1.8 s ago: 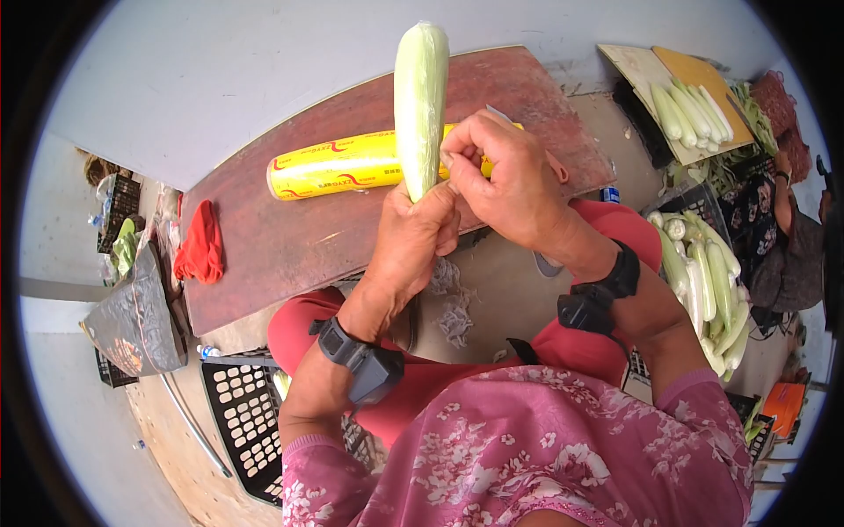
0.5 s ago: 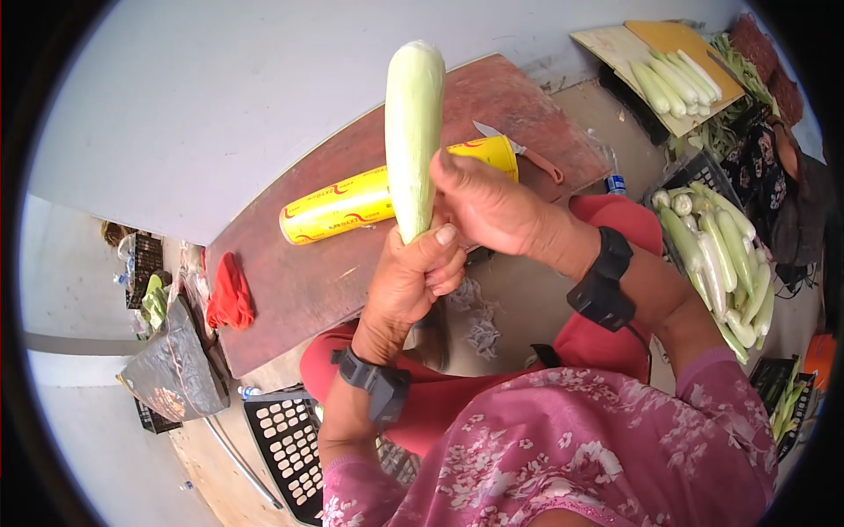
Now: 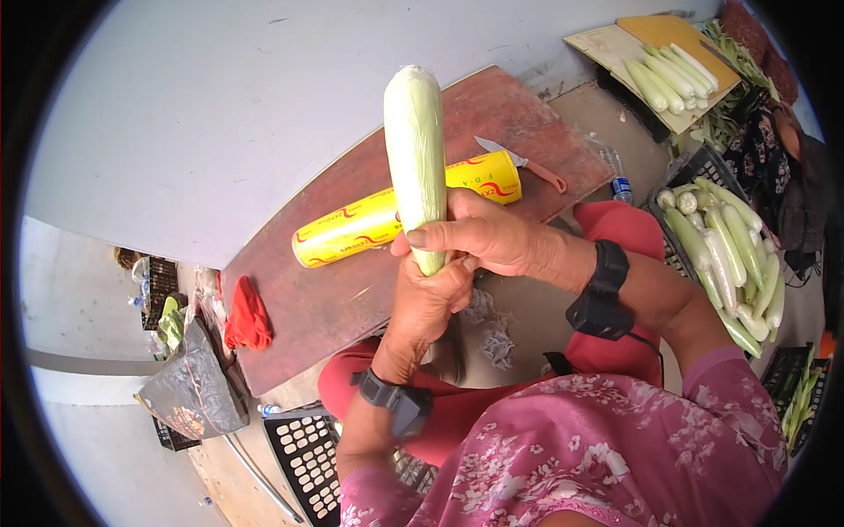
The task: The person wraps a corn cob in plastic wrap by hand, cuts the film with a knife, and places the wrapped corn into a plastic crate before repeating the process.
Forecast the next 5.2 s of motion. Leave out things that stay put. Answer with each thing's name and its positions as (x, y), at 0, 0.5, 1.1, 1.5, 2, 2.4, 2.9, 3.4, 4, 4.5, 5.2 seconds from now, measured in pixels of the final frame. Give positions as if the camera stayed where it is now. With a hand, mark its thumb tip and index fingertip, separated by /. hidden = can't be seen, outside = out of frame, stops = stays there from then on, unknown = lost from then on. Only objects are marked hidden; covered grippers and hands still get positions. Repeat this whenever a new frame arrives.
pale green plastic-wrapped cob: (417, 169) (418, 150) (368, 205) (362, 210) (349, 201) (438, 204) (455, 187) (462, 174) (417, 150) (374, 168) (332, 240)
left hand: (472, 259)/(462, 255) (439, 281)/(434, 263) (438, 228)/(423, 199) (418, 218)/(426, 202) (397, 209)/(407, 209) (485, 251)/(484, 235) (502, 242)/(484, 230) (495, 236)/(484, 235) (480, 220)/(472, 229) (429, 242)/(418, 207) (384, 241)/(410, 220)
right hand: (414, 236)/(393, 229) (425, 234)/(404, 213) (421, 249)/(405, 188) (428, 256)/(410, 178) (449, 220)/(424, 179) (458, 154)/(401, 153) (440, 127)/(430, 146) (450, 114)/(443, 131) (424, 230)/(409, 209) (404, 227)/(415, 188) (414, 273)/(380, 216)

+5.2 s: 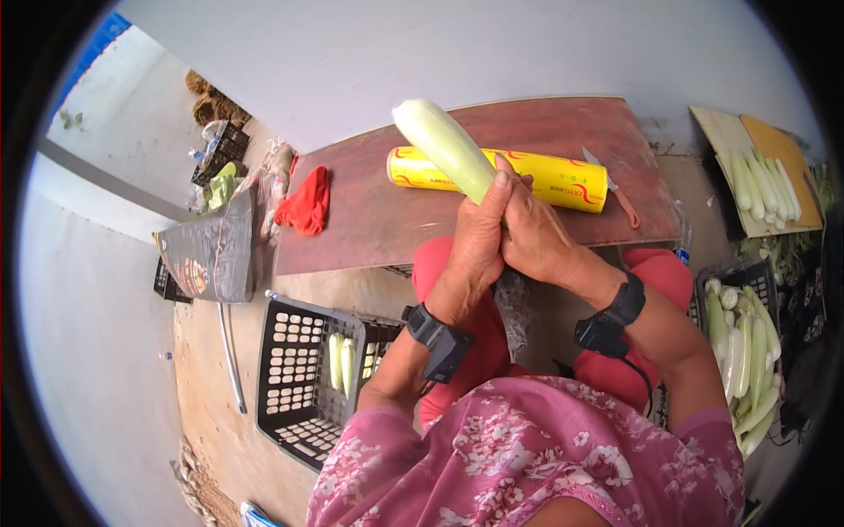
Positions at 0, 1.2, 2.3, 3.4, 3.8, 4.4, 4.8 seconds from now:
pale green plastic-wrapped cob: (451, 153) (467, 264) (471, 270) (495, 252) (437, 241) (279, 349) (326, 365)
left hand: (496, 171)/(517, 172) (473, 280)/(450, 267) (467, 298)/(465, 268) (476, 311)/(467, 291) (449, 326)/(450, 298) (304, 372)/(304, 380) (338, 385)/(339, 390)
right hand: (500, 213)/(500, 154) (462, 327)/(435, 177) (491, 326)/(442, 205) (481, 187)/(466, 215) (383, 286)/(378, 243) (420, 281)/(415, 281) (485, 218)/(479, 217)

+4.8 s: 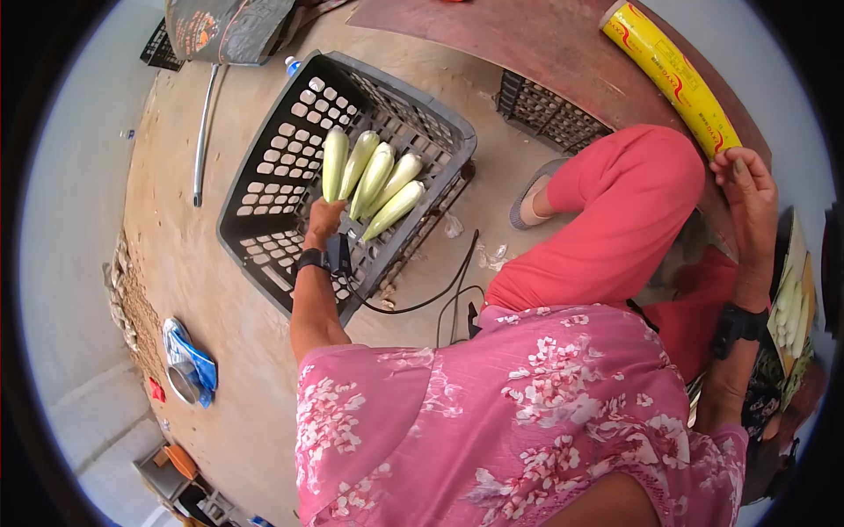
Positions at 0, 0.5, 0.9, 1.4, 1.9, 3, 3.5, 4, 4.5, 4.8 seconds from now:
pale green plastic-wrapped cob: (334, 166) (351, 168) (356, 168) (354, 170) (351, 171) hidden hidden hidden hidden hidden
yellow roll of plastic wrap: (692, 99) (692, 99) (692, 99) (692, 99) (692, 99) (722, 131) (699, 109) (690, 105) stops
left hand: (344, 198)/(341, 204) (346, 204)/(341, 197) (352, 202)/(344, 198) (351, 210)/(344, 207) (346, 232)/(344, 232) (748, 77)/(739, 72) (664, 81)/(657, 83) stops
right hand: (738, 161)/(726, 150) (746, 180)/(736, 171) (740, 179)/(728, 169) (746, 187)/(735, 176) (768, 205)/(760, 196) (758, 219)/(756, 217) (752, 203)/(756, 202) stops

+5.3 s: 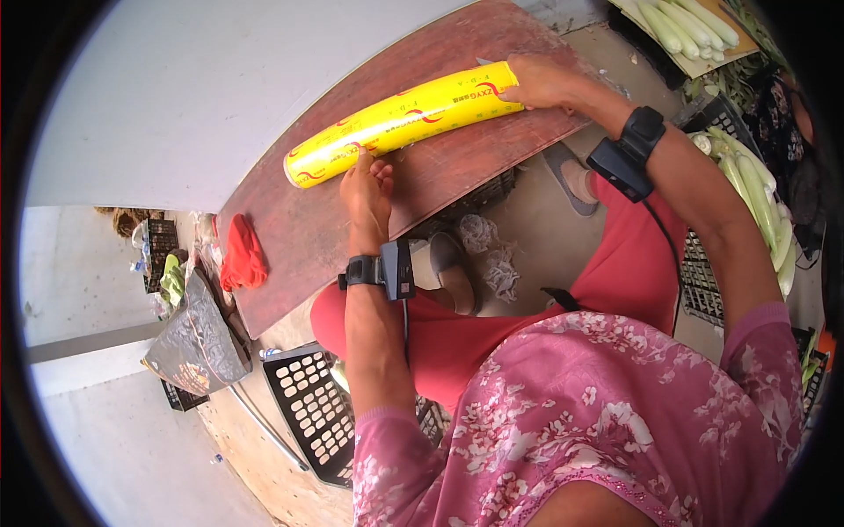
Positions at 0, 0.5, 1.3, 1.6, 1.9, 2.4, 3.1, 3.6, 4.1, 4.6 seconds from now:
yellow roll of plastic wrap: (406, 119) (406, 115) (403, 117) (406, 115) (403, 116) (391, 111) (389, 108) (387, 111) stops
left hand: (364, 153)/(371, 155) (370, 157)/(377, 161) (376, 155)/(379, 154) (374, 171)/(377, 169) (393, 152)/(397, 153) (394, 158)/(397, 159) (320, 176)/(316, 174) (313, 174)/(304, 163) (326, 170)/(328, 175) (321, 161)/(345, 179)
right hand: (504, 95)/(515, 75) (498, 86)/(507, 79) (496, 82)/(506, 84) (493, 78)/(501, 82) (491, 81)/(500, 83) (486, 63)/(484, 60) (487, 59)/(477, 52) (488, 62)/(487, 54) (488, 60)/(487, 56) (491, 67)/(494, 66)

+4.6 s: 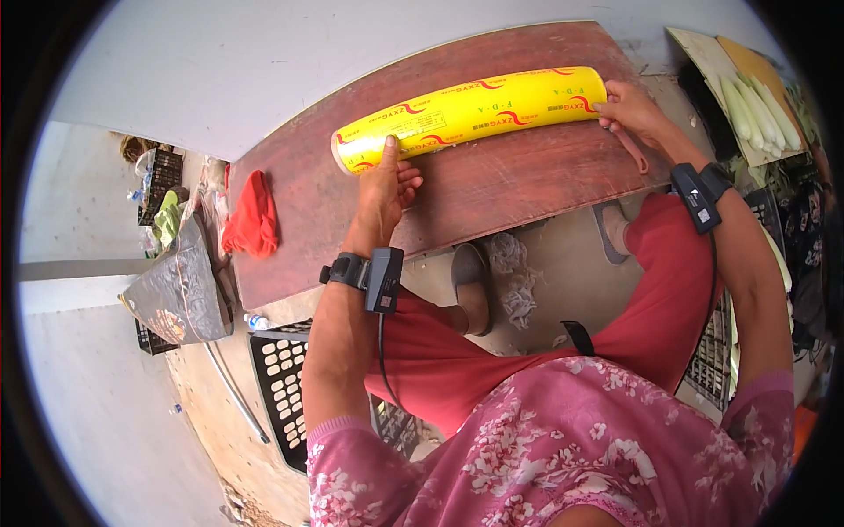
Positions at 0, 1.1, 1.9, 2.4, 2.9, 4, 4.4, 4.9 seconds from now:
yellow roll of plastic wrap: (470, 112) (464, 107) (455, 121) (446, 128) stops
left hand: (390, 139)/(407, 165) (346, 167)/(352, 164) (359, 170)/(375, 169) (365, 173)/(380, 175) (376, 183)/(387, 184) (368, 177)/(385, 180) stops
right hand: (594, 103)/(594, 102) (591, 88)/(587, 77) (411, 180)/(390, 150) (404, 180)/(390, 170) (417, 191)/(401, 181) (425, 169)/(422, 161) (427, 179)/(414, 174) (418, 178)/(410, 170)

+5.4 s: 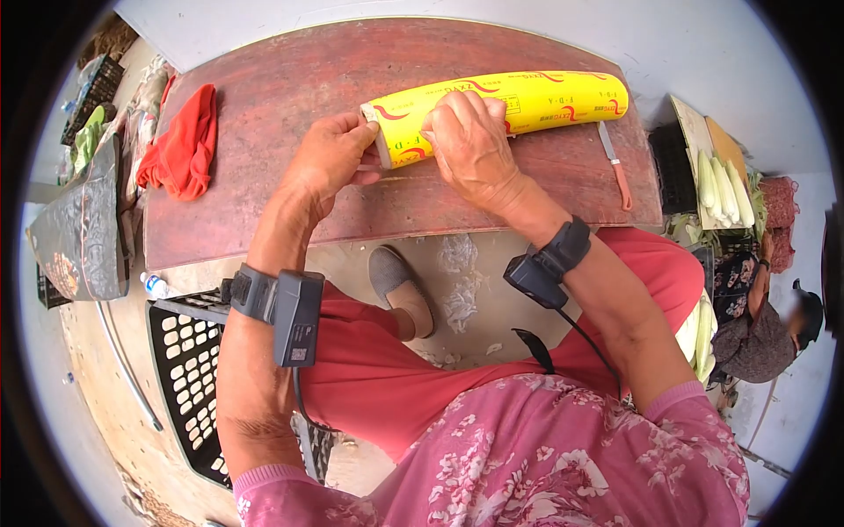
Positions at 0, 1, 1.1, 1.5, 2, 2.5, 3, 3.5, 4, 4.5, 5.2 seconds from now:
left hand: (374, 122)/(389, 135) (376, 127)/(384, 135) (371, 131)/(372, 128) (379, 140)/(379, 120) (384, 144)/(388, 122) (385, 144)/(389, 123) (389, 137)/(386, 123) (394, 134)/(391, 117) (393, 145)/(393, 129) (403, 154)/(403, 144) (408, 149)/(405, 146)
right hand: (432, 135)/(434, 129) (423, 141)/(427, 133) (424, 142)/(428, 133) (425, 137)/(426, 123) (432, 142)/(431, 131) (432, 145)/(428, 141) (435, 140)/(431, 129) (433, 135)/(437, 125) (428, 144)/(427, 140) (428, 147)/(427, 139) (479, 133)/(482, 105)

